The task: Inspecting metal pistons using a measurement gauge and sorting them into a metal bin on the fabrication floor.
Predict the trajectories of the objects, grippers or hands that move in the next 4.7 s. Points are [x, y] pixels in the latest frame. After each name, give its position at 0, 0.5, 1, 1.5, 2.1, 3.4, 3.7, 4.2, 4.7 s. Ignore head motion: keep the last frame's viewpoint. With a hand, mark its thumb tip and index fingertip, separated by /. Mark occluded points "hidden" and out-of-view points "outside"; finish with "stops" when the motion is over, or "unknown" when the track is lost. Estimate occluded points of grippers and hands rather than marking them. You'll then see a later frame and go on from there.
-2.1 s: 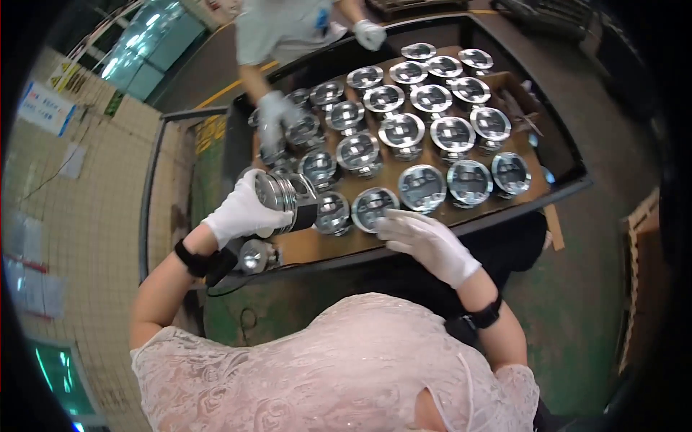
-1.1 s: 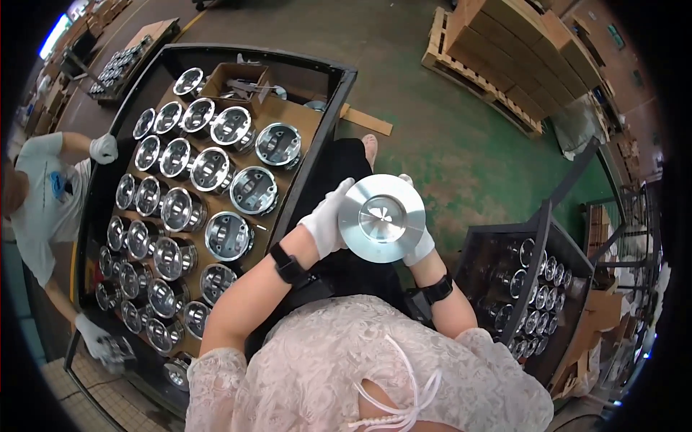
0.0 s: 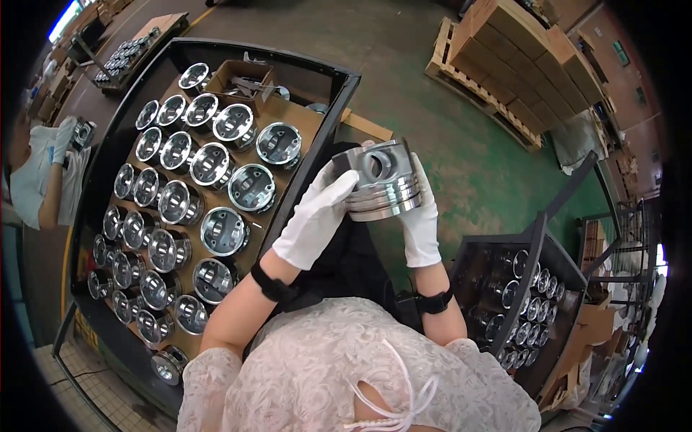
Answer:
metal piston with dark skirt: [378, 180] [346, 196] [343, 225] [170, 394] [184, 355] stops
thin metal gauge rod: hidden hidden hidden hidden hidden [261, 88] [261, 92] [256, 32] [265, 71]
left hand: [347, 188]/[350, 162] [314, 174]/[346, 171] [332, 273]/[288, 180] [157, 376]/[142, 347] [177, 352]/[171, 341] [222, 309]/[237, 321] [241, 312]/[251, 323] [244, 258]/[256, 265] [247, 230]/[261, 241]
right hand: [388, 194]/[410, 156] [361, 225]/[403, 174] [378, 172]/[355, 176] [203, 272]/[184, 291] [242, 246]/[228, 243] [307, 90]/[287, 83] [284, 106]/[275, 107] [284, 50]/[283, 47] [293, 88]/[285, 82]

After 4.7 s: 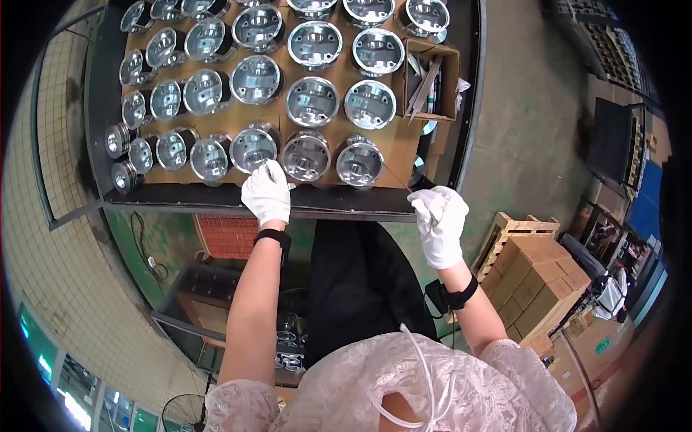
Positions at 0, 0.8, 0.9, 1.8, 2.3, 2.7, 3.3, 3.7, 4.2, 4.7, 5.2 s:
thin metal gauge rod: [417, 197] [391, 208] [381, 197] [385, 208] [429, 147] [417, 133] [410, 107] [408, 95] [426, 82] [423, 37] [392, 40]
left hand: [272, 164]/[269, 175] [273, 162]/[271, 174] [273, 163]/[271, 175] [272, 163]/[270, 174] [271, 165]/[270, 176] [272, 170]/[271, 182] [275, 172]/[274, 184] [275, 170]/[274, 183] [273, 175]/[272, 187] [272, 176]/[271, 188] [273, 181]/[272, 192]
right hand: [412, 202]/[414, 200] [376, 193]/[383, 194] [370, 187]/[377, 188] [379, 204]/[383, 206] [412, 136]/[416, 141] [401, 128]/[408, 135] [403, 105]/[410, 112] [381, 95]/[388, 95] [403, 79]/[406, 84] [414, 34]/[416, 43] [377, 47]/[379, 47]

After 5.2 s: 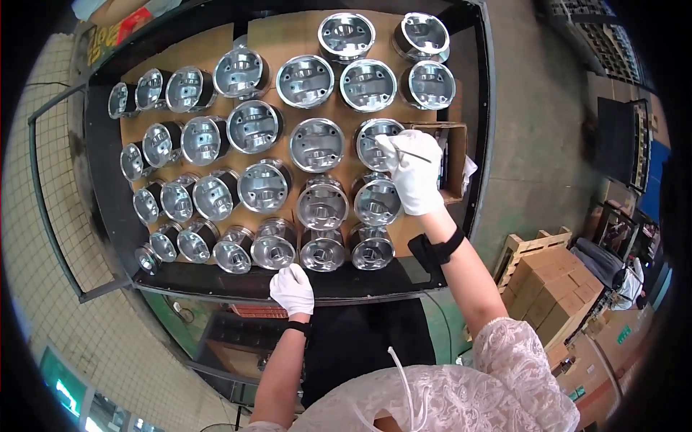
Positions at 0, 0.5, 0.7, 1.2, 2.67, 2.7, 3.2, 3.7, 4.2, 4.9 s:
thin metal gauge rod: [396, 149] [439, 169] [432, 158] [441, 179] [385, 61] [389, 62] [448, 77] [423, 59] outside outside
left hand: [293, 267]/[293, 275] [339, 186]/[331, 171] [375, 126]/[370, 106] [375, 109]/[378, 99] [332, 123]/[317, 94] stops
right hand: [379, 147]/[382, 147] [423, 158]/[427, 163] [419, 150]/[423, 157] [422, 164]/[429, 172] [362, 61]/[366, 58] [359, 61]/[367, 60] [423, 73]/[416, 63] [399, 59]/[411, 67] outside outside

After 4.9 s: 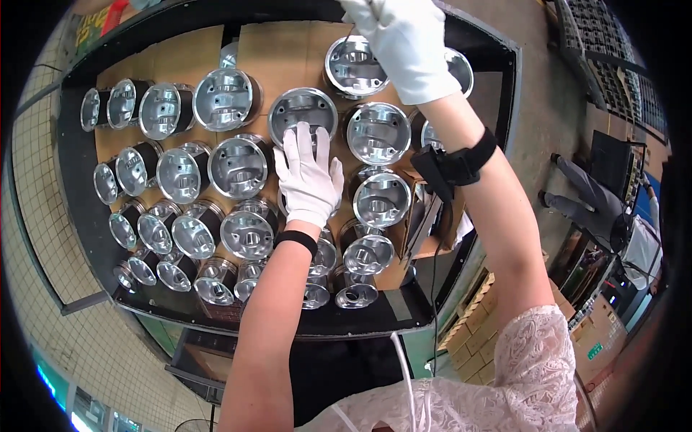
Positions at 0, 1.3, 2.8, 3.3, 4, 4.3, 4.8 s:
thin metal gauge rod: [360, 16] [527, 82] [530, 150] [491, 127] [523, 170] [491, 152] [469, 155]
left hand: [333, 163]/[317, 131] [321, 164]/[307, 133] [320, 160]/[307, 130] [318, 158]/[307, 127] [322, 156]/[311, 126] [326, 152]/[313, 121] [285, 284]/[261, 268]
right hand: [342, 5]/[368, 24] [513, 68]/[506, 74] [515, 134]/[512, 129] [481, 119]/[484, 126] [507, 155]/[505, 148] [475, 143]/[478, 149] [438, 150]/[437, 137]

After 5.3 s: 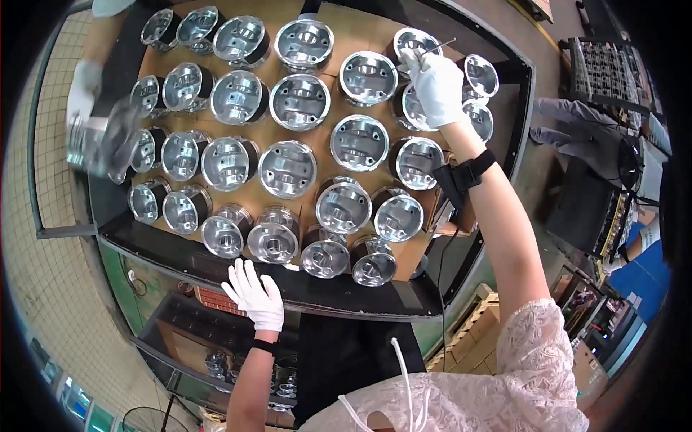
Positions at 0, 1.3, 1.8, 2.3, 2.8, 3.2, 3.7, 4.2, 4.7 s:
thin metal gauge rod: [419, 55] [432, 79] [408, 126] [377, 113] [404, 143] [420, 209] [401, 203] [366, 178] [409, 234]
left hand: [263, 278]/[248, 261] [238, 258]/[228, 247] [236, 255]/[228, 245] stops
right hand: [405, 52]/[419, 66] [413, 77]/[423, 80] [393, 121]/[398, 126] [361, 111]/[375, 117] [393, 140]/[399, 139] [398, 203]/[396, 203] [381, 200]/[386, 206] [353, 181]/[366, 184] [388, 228]/[389, 226]

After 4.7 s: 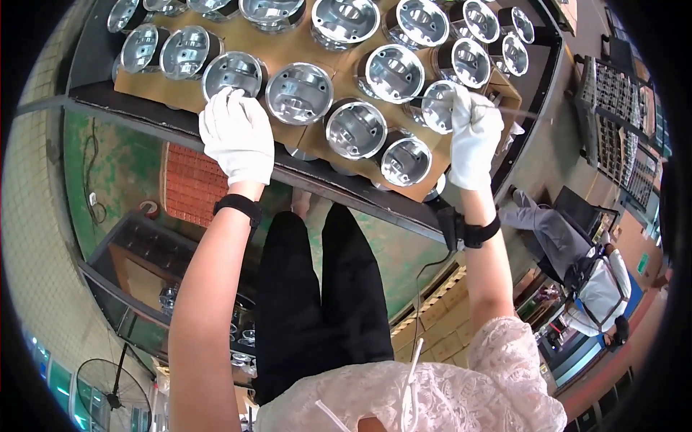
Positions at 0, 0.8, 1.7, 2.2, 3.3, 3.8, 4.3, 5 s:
thin metal gauge rod: [471, 105] [438, 89] [418, 142] [395, 112] [368, 85] [323, 58] [309, 70] [333, 132]
left hand: [245, 100]/[240, 94] [245, 95]/[237, 87] [252, 92]/[245, 88] [255, 92]/[246, 86] [204, 69]/[189, 64] [208, 70]/[196, 67] [219, 70]/[209, 66] [278, 128]/[280, 99]
right hand: [450, 93]/[449, 94] [419, 82]/[427, 96] [398, 135]/[401, 138] [373, 108]/[385, 116] [342, 83]/[346, 85] [291, 62]/[309, 71] [289, 68]/[303, 73] [316, 128]/[321, 124]

